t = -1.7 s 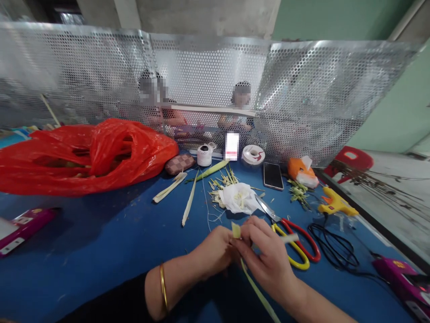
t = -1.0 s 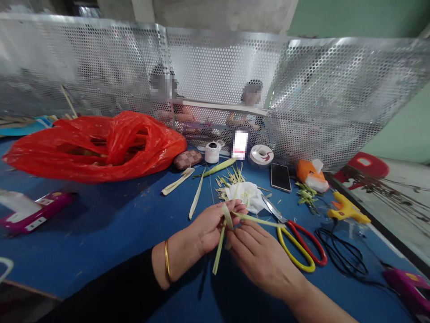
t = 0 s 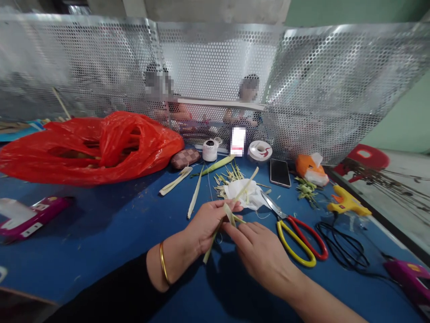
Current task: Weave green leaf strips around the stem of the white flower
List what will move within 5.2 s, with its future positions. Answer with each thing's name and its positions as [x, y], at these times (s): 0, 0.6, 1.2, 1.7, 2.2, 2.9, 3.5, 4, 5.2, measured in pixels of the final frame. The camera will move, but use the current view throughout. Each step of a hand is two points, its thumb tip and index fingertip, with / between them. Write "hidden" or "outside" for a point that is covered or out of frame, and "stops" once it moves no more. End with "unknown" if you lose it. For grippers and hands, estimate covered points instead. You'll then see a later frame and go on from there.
woven pale green leaf strips: [230, 216] [228, 215] [239, 220] [233, 211] [243, 226] stops
left hand: [238, 204]/[240, 205] [236, 204]/[240, 204] [245, 206]/[247, 209] [232, 198]/[238, 200] [255, 225]/[257, 234] [252, 222]/[250, 231] [250, 219]/[249, 225] [247, 217]/[248, 220] [238, 216]/[252, 223]
right hand: [240, 238]/[225, 227] [232, 241]/[223, 235] [251, 214]/[254, 220] [244, 223]/[243, 216] [255, 216]/[249, 223] [249, 216]/[251, 222] [257, 214]/[254, 216] [257, 216]/[250, 218] [254, 216]/[246, 219]

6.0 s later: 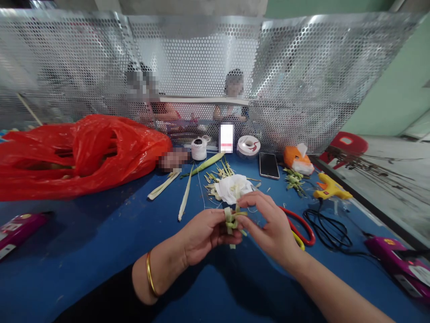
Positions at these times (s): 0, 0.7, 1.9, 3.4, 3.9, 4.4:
woven pale green leaf strips: [231, 222] [232, 226] [240, 221] [244, 221] [238, 224] [233, 220]
left hand: [234, 215]/[243, 222] [238, 218]/[246, 228] [244, 213]/[236, 225] [248, 220]/[248, 228] [252, 238]/[249, 224] [241, 223]/[237, 222]
right hand: [241, 213]/[240, 212] [239, 216]/[242, 209] [245, 203]/[245, 213] [240, 209]/[245, 221] [236, 212]/[238, 223] [240, 225]/[238, 220]

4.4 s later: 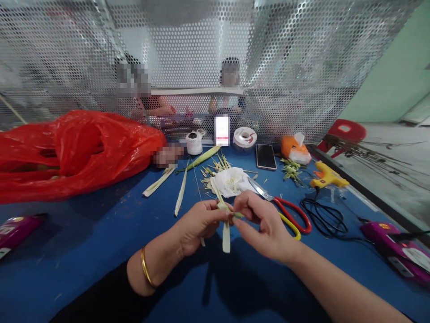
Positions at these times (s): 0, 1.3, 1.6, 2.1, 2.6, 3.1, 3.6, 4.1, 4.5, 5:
left hand: [236, 215]/[232, 215] [229, 204]/[234, 202] [229, 206]/[231, 213] [232, 207]/[231, 211] [230, 204]/[228, 207] [230, 201]/[227, 205] [227, 198]/[224, 204] [235, 209]/[228, 214] [232, 206]/[228, 217] [233, 216]/[230, 220]
right hand: [235, 218]/[233, 213] [225, 213]/[233, 219] [224, 218]/[235, 227] [223, 232]/[236, 234] [223, 238]/[238, 238] [218, 225]/[230, 238] [218, 222]/[229, 237] [231, 212]/[234, 218] [232, 209]/[232, 215] [236, 206]/[235, 214]

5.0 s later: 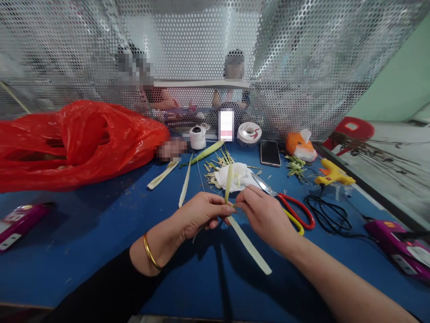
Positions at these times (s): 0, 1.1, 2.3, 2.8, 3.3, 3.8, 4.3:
woven pale green leaf strips: [228, 211] [233, 215] [233, 209] [238, 217] [225, 190] [228, 194] [228, 195]
left hand: [237, 209]/[234, 214] [241, 211]/[241, 221] [237, 195]/[243, 211] [247, 216]/[244, 223] [233, 194]/[235, 186] [238, 197]/[238, 190] [238, 198]/[236, 190]
right hand: [241, 200]/[239, 208] [237, 199]/[235, 205] [248, 182]/[250, 202] [239, 192]/[239, 203] [233, 200]/[231, 208] [229, 207]/[229, 222] [227, 210]/[230, 226]

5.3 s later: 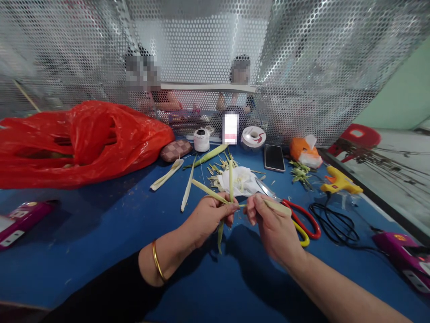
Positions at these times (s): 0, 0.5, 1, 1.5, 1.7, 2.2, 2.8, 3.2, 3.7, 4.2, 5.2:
woven pale green leaf strips: [232, 205] [235, 208] [243, 223] [240, 218] [242, 223] [245, 230] [248, 241] [247, 231] [240, 216] [247, 235] [230, 200]
left hand: [244, 203]/[237, 211] [239, 199]/[245, 210] [253, 222]/[248, 229] [247, 210]/[251, 222] [249, 215]/[255, 228] [250, 223]/[256, 235] [257, 240]/[261, 251] [252, 222]/[258, 236] [245, 209]/[248, 217] [256, 231]/[259, 244] [239, 201]/[239, 203]
right hand: [252, 195]/[248, 212] [276, 173]/[258, 182] [241, 202]/[239, 210] [246, 201]/[239, 197] [241, 202]/[235, 200] [239, 203]/[241, 204] [235, 210]/[242, 219] [240, 199]/[238, 206] [241, 199]/[238, 197] [237, 207]/[242, 216] [243, 202]/[241, 200]

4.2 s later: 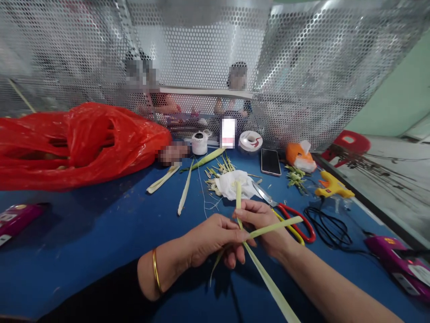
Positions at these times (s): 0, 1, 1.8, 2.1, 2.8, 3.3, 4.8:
woven pale green leaf strips: [244, 239] [228, 203] [228, 202] [236, 215] [240, 226] [230, 199] [232, 206]
left hand: [253, 235]/[256, 249] [236, 204]/[236, 207] [226, 194]/[235, 203] [237, 205]/[242, 217] [249, 222]/[244, 232] [239, 205]/[240, 199] [241, 210]/[240, 202]
right hand: [234, 211]/[239, 220] [240, 206]/[238, 203] [247, 202]/[243, 196] [240, 200]/[237, 201] [240, 202]/[240, 208] [236, 210]/[235, 213] [228, 220]/[233, 235]

